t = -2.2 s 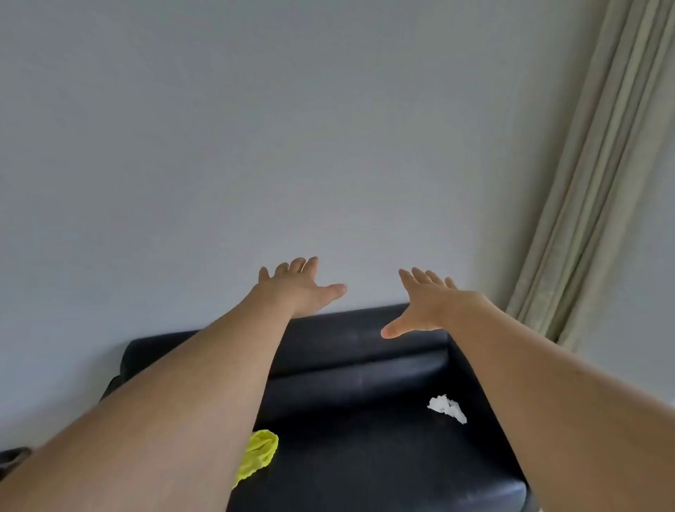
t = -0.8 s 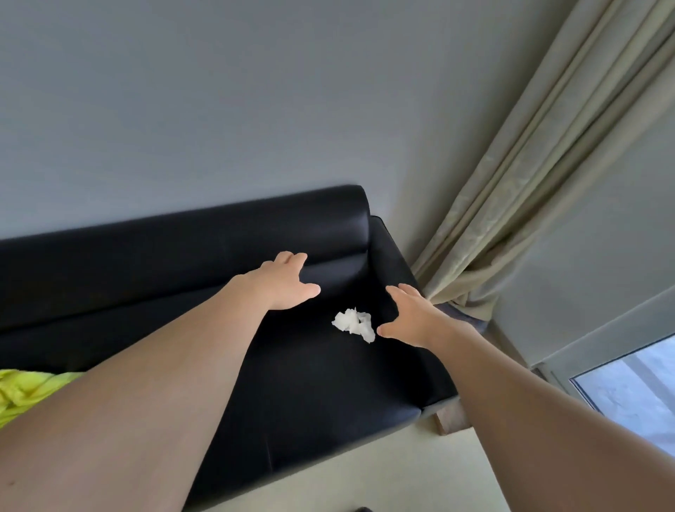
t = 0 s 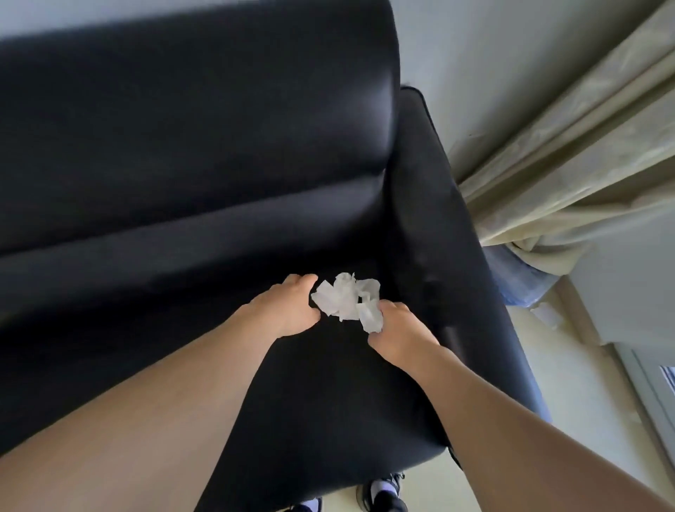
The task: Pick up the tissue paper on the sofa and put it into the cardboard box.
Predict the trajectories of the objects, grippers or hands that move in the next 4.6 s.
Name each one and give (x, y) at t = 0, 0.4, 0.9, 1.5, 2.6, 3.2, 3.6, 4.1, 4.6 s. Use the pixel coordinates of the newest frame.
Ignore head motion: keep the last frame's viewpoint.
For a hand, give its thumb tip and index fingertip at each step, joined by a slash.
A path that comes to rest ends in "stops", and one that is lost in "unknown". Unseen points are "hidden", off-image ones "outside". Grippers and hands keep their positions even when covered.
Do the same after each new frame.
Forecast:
crumpled white tissue pieces: (335, 298) (338, 308) (332, 306) (319, 293) (355, 326) (350, 324) (414, 336) (550, 345) (581, 357)
crumpled white tissue: (369, 306) (366, 300) (370, 300) (370, 311) (378, 326) (397, 341) (459, 330) (552, 354) (566, 357)
left hand: (316, 309)/(315, 273) (322, 315)/(326, 307) (332, 306)/(321, 291) (315, 285)/(321, 281) (343, 329)/(347, 317) (334, 334)/(333, 331) (399, 352)/(400, 347) (539, 356)/(535, 354) (577, 373)/(574, 366)
right hand: (375, 334)/(377, 306) (367, 317)/(372, 301) (377, 307)/(378, 298) (375, 306)/(372, 300) (373, 327)/(371, 326) (408, 360)/(392, 348) (492, 347)/(482, 347) (605, 370)/(591, 364) (620, 364)/(610, 362)

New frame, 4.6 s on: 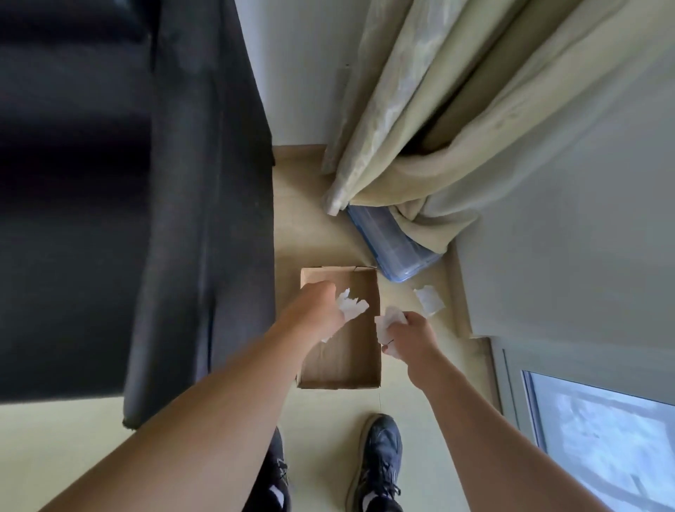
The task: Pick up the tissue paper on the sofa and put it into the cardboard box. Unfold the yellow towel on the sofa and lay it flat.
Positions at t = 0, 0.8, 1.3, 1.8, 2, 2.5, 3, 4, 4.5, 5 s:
crumpled white tissue pieces: (350, 307) (335, 305) (316, 326) (316, 326) (316, 326) (316, 326) hidden hidden hidden hidden
crumpled white tissue: (389, 326) (356, 296) (340, 305) (340, 305) (340, 305) (340, 305) (340, 305) hidden hidden hidden
left hand: (327, 319)/(329, 311) (326, 310)/(326, 307) (326, 304)/(318, 294) (331, 305)/(324, 297) (334, 295)/(327, 280) outside/(131, 431) unknown
right hand: (392, 324)/(384, 321) (355, 315)/(354, 303) (348, 314)/(356, 300) (355, 320)/(360, 301) (370, 320)/(372, 291) outside/(352, 437) unknown

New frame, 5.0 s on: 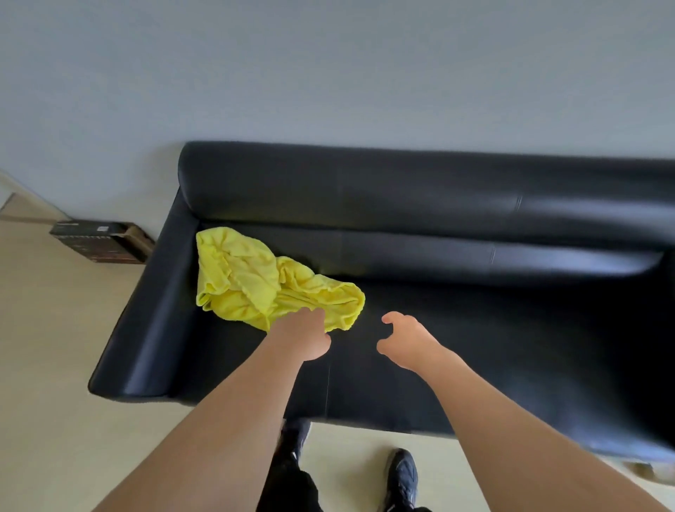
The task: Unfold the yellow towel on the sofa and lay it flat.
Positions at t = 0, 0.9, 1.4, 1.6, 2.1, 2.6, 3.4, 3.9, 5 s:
yellow towel: (269, 283) (257, 302) (276, 298) (324, 307) (385, 261) (441, 257) (479, 262) (490, 250) (460, 216)
left hand: (327, 329)/(320, 315) (301, 286)/(308, 278) (300, 263)/(302, 258) (291, 230)/(289, 231) (339, 45)/(341, 88) outside/(437, 34) (500, 176)/(487, 151) (642, 140)/(583, 124) outside
right hand: (382, 343)/(384, 315) (334, 317)/(337, 322) (354, 285)/(352, 282) (355, 248)/(360, 245) (471, 105)/(463, 102) outside outside outside outside

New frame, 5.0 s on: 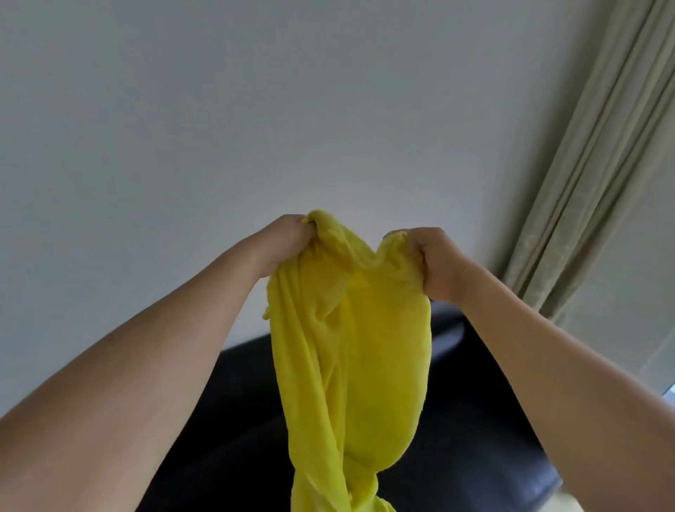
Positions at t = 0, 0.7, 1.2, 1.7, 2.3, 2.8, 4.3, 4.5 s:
yellow towel: (350, 364) (341, 382) (332, 370) (328, 359) (299, 375) (433, 426) (486, 421) (478, 428)
left hand: (322, 228)/(329, 238) (255, 221)/(257, 235) (298, 266)/(307, 247) (260, 284)/(262, 284) (292, 208)/(277, 196) (383, 312)/(369, 307) (458, 360)/(457, 365) (461, 378)/(454, 370)
right hand: (400, 251)/(384, 246) (354, 325)/(366, 310) (332, 263)/(342, 261) (391, 219)/(392, 223) (360, 277)/(363, 280) (472, 374)/(472, 379) (502, 393)/(501, 393) (494, 396)/(494, 395)

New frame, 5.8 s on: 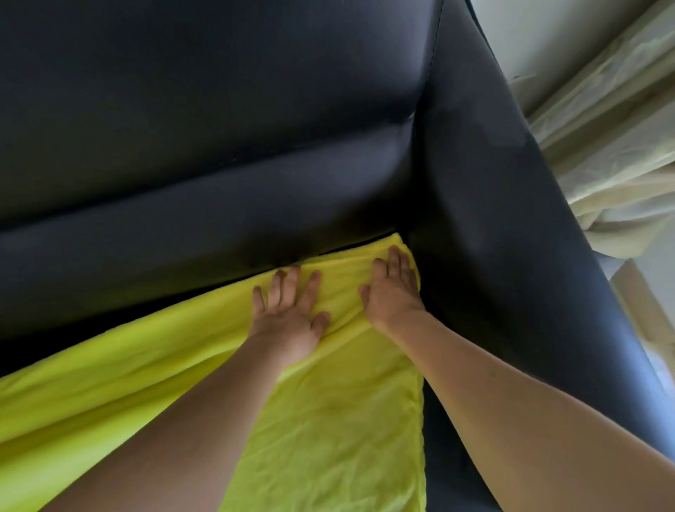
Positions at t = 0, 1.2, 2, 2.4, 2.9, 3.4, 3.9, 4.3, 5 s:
yellow towel: (290, 396) (170, 481) (183, 485) (225, 467) (264, 463) (286, 408) (188, 439) (85, 478) outside
left hand: (327, 307)/(315, 267) (162, 425)/(167, 370) (269, 470)/(270, 456) outside/(321, 488) (287, 359)/(293, 340) (339, 325)/(315, 279) (164, 345)/(156, 311) (35, 409)/(25, 415) outside
right hand: (363, 282)/(379, 255) (265, 415)/(268, 376) (367, 447)/(371, 416) (450, 509)/(440, 492) (383, 367)/(390, 342) (360, 309)/(394, 279) (260, 330)/(260, 301) (90, 364)/(79, 346) outside

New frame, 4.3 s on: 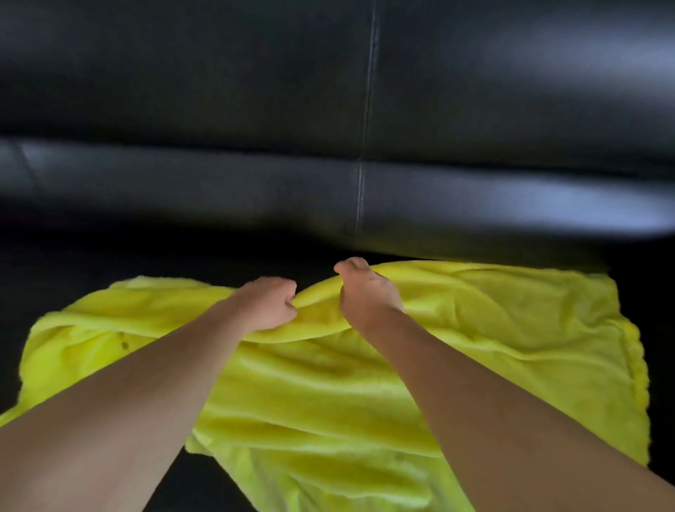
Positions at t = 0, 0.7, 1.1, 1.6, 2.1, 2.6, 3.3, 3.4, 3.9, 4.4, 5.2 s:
yellow towel: (343, 375) (304, 396) (278, 410) outside hidden hidden hidden hidden hidden hidden hidden
left hand: (289, 304)/(284, 306) (232, 296)/(220, 304) (149, 358)/(154, 321) outside unknown
right hand: (355, 287)/(339, 268) (322, 295)/(298, 238) (407, 269)/(411, 251) (296, 231)/(288, 231) unknown

